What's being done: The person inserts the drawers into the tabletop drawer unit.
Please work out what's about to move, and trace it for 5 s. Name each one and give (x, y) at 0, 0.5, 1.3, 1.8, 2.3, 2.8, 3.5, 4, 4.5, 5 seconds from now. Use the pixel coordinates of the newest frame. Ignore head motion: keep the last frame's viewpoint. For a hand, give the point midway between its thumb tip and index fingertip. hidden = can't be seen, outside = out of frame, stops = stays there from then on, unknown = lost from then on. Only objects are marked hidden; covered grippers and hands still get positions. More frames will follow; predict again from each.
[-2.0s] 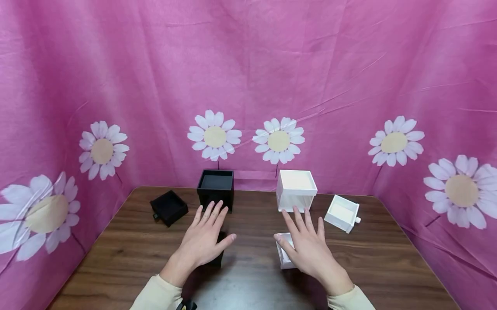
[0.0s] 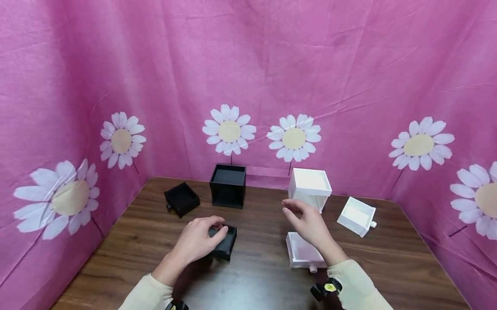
small black drawer with knob: (224, 244) (224, 244) (224, 244) (224, 244) (224, 244) (224, 244) (224, 244) (224, 244) (224, 244) (214, 232)
left hand: (230, 229) (226, 230) (223, 231) (221, 234) (217, 239) (213, 244) (210, 253) (209, 256) (209, 257) (213, 260)
right hand: (289, 208) (286, 204) (276, 195) (269, 191) (264, 191) (260, 188) (256, 183) (254, 178) (250, 176) (247, 176)

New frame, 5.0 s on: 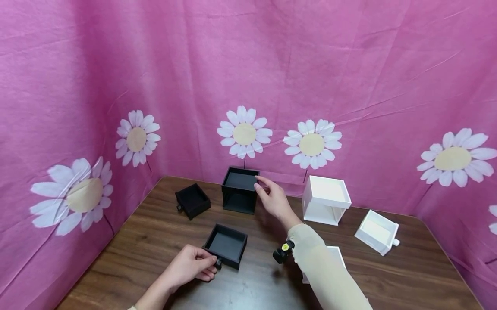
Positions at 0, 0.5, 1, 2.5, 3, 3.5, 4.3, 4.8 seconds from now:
small black drawer with knob: (226, 246) (226, 245) (227, 244) (233, 229) (232, 224) (235, 220) (237, 215) (236, 214)
left hand: (222, 268) (227, 268) (227, 266) (233, 246) (234, 241) (237, 236) (238, 229) (239, 226)

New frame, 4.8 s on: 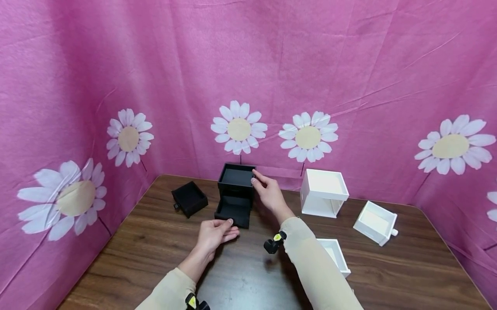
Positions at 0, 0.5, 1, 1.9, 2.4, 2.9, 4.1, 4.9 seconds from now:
left hand: (236, 223) (237, 222) (238, 219) (240, 213) (239, 210) (240, 208) (235, 213) (225, 217)

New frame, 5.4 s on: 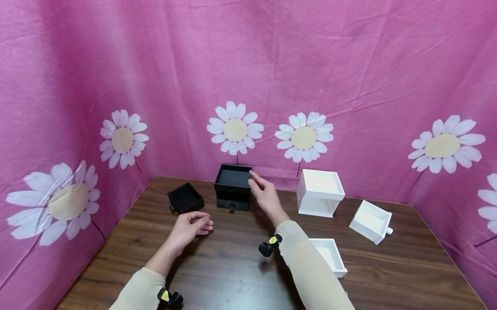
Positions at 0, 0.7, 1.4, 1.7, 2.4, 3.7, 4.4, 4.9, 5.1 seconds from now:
left hand: (212, 219) (196, 218) (178, 217) (173, 215) (170, 214) (177, 211) (178, 212) (180, 214) (182, 216)

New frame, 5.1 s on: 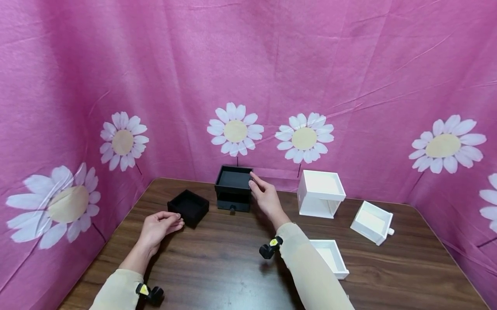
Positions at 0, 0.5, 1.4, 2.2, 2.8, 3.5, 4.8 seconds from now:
small black drawer with knob: (189, 208) (191, 210) (205, 213) (216, 212) (223, 210) (226, 209) (230, 207)
left hand: (183, 218) (186, 222) (203, 225) (213, 228) (222, 225) (228, 225) (233, 223)

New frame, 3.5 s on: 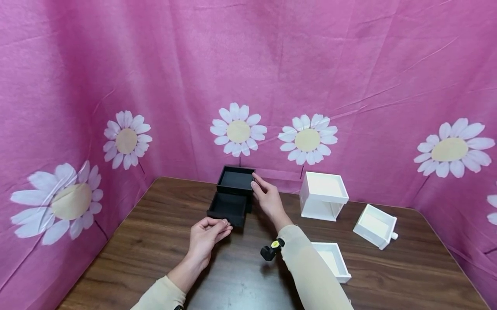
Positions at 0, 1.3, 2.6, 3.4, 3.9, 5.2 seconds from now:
small black drawer with knob: (228, 209) (232, 208) (232, 205) (233, 202) (233, 201) (234, 198)
left hand: (229, 225) (234, 224) (235, 219) (236, 211) (237, 206) (237, 202)

